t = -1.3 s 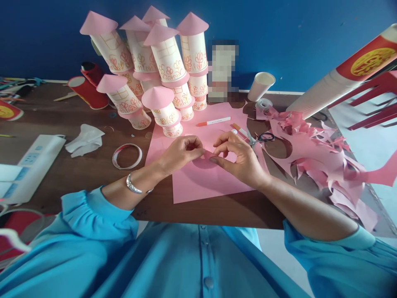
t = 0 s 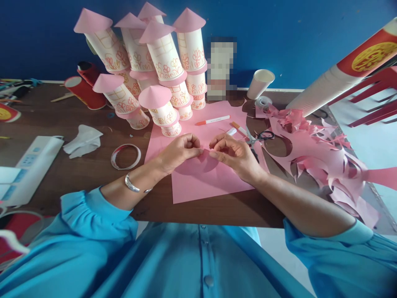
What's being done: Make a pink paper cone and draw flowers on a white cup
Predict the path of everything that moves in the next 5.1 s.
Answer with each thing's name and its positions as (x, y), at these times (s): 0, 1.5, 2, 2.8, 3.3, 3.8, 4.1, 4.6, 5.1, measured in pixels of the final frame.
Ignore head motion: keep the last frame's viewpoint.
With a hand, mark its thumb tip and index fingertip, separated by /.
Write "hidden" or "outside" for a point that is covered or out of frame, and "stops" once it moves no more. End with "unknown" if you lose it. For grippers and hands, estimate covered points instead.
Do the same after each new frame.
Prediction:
pink paper cone: (204, 157) (208, 149) (206, 152) (206, 149) (206, 153) (206, 154) (206, 149) stops
left hand: (207, 153)/(198, 149) (214, 158)/(205, 134) (214, 160)/(208, 137) (211, 156)/(208, 140) (212, 161)/(208, 144) (210, 162)/(208, 146) (211, 159)/(207, 140) (211, 156)/(206, 136) (211, 159)/(207, 137)
right hand: (208, 153)/(216, 157) (215, 142)/(220, 137) (212, 146)/(219, 141) (212, 146)/(214, 141) (207, 149)/(214, 157) (206, 149)/(214, 159) (215, 139)/(221, 154) (213, 151)/(214, 153) (213, 150)/(210, 156)

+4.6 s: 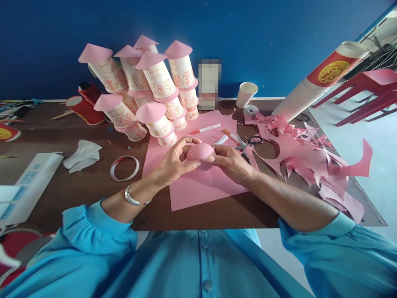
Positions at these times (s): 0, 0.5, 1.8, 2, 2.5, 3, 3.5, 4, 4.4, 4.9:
left hand: (204, 163)/(199, 145) (205, 165)/(201, 145) (199, 158)/(196, 141) (201, 161)/(198, 142) (203, 165)/(200, 145) (198, 155)/(194, 140) (195, 151)/(192, 138) (194, 149)/(191, 140) (199, 154)/(195, 141) (201, 154)/(198, 142)
right hand: (205, 158)/(208, 160) (205, 157)/(203, 162) (212, 148)/(213, 156) (206, 158)/(206, 157) (203, 163)/(201, 160) (213, 143)/(212, 154) (220, 133)/(211, 150) (217, 135)/(209, 151) (207, 153)/(205, 153) (212, 148)/(208, 156)

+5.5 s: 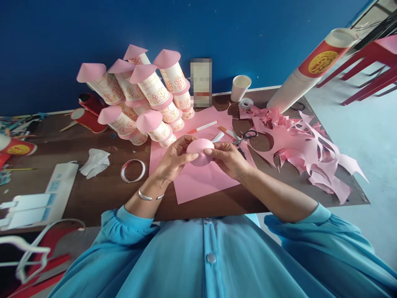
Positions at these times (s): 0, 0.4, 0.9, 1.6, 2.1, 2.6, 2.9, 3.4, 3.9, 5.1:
pink paper cone: (200, 151) (201, 151) (199, 149) (197, 147) (199, 149) (200, 150) (201, 150) (195, 146) (198, 149) (150, 164)
left hand: (199, 155)/(197, 143) (201, 155)/(197, 142) (195, 150)/(192, 140) (193, 148)/(190, 138) (196, 150)/(192, 142) (198, 153)/(193, 144) (198, 153)/(193, 145) (191, 148)/(190, 142) (196, 149)/(194, 150) (150, 166)/(145, 158)
right hand: (205, 151)/(202, 155) (203, 152)/(202, 155) (215, 133)/(211, 148) (216, 135)/(211, 149) (208, 144)/(208, 151) (203, 151)/(202, 155) (201, 157)/(200, 154) (208, 146)/(210, 150) (209, 144)/(211, 151) (197, 161)/(201, 163)

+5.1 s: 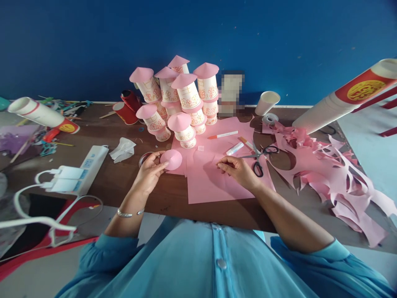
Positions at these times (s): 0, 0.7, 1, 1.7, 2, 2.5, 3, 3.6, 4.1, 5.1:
pink paper cone: (171, 160) (213, 168) (212, 162) (212, 156) (217, 143) (220, 147) (215, 146) stops
black-handled scissors: (259, 156) (259, 156) (259, 156) (286, 136) (238, 141) (226, 160) (240, 149) (235, 155) stops
left hand: (171, 162)/(167, 153) (210, 161)/(206, 160) (211, 153)/(205, 153) (206, 145)/(201, 145) (210, 131)/(205, 133) (214, 135)/(209, 140) (211, 136)/(200, 145) (210, 135)/(203, 139) (210, 136)/(203, 140) (210, 136)/(202, 143)
right hand: (216, 165)/(217, 168) (222, 167)/(223, 174) (265, 156)/(259, 154) (286, 135)/(283, 133) (232, 147)/(234, 140) (223, 161)/(219, 149) (239, 166)/(232, 150) (233, 170)/(225, 155) stops

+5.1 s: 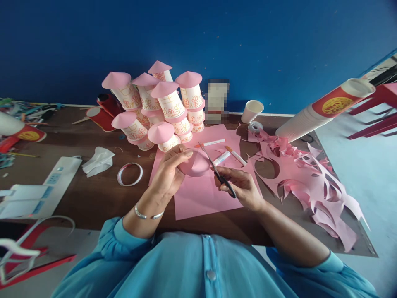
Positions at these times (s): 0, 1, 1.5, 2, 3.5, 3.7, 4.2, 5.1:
pink paper cone: (195, 163) (195, 162) (193, 162) (191, 162) (188, 163) (188, 163) (185, 164) (171, 175)
black-handled scissors: (219, 175) (219, 174) (218, 175) (217, 176) (216, 178) (215, 178) (222, 174) (275, 169)
left hand: (193, 152)/(184, 158) (193, 152)/(184, 157) (192, 153)/(184, 155) (193, 152)/(182, 155) (193, 152)/(179, 158) (192, 152)/(178, 157) (187, 154)/(175, 159) (172, 165)/(164, 170)
right hand: (218, 188)/(211, 170) (221, 186)/(211, 170) (221, 186)/(210, 172) (220, 186)/(211, 179) (220, 187)/(208, 178) (219, 187)/(209, 180) (227, 183)/(216, 174) (273, 175)/(274, 169)

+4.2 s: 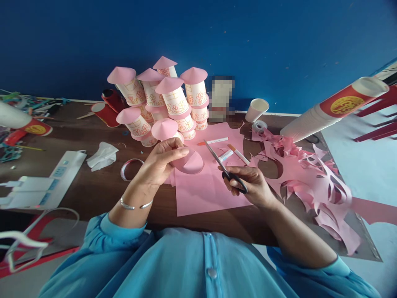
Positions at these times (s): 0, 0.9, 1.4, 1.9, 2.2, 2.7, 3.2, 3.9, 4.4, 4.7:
pink paper cone: (189, 161) (175, 171) (170, 173) (195, 172) (199, 179) (198, 178) (197, 181) (160, 162) stops
black-handled scissors: (226, 171) (279, 169) (239, 179) (240, 184) stops
left hand: (192, 150)/(179, 155) (176, 161)/(167, 166) (171, 163)/(165, 166) (189, 165)/(184, 171) (197, 172)/(191, 175) (202, 177)/(197, 178) (197, 174)/(192, 181) (157, 158)/(154, 157) (160, 168)/(164, 162) (189, 170)/(193, 162)
right hand: (230, 181)/(219, 171) (277, 175)/(278, 169) (247, 183)/(243, 181) (197, 183)/(194, 175) (198, 184)/(195, 180) (197, 182)/(195, 180) (193, 187)/(197, 189) (189, 199)/(189, 195) (216, 184)/(212, 182) (237, 158)/(230, 153)

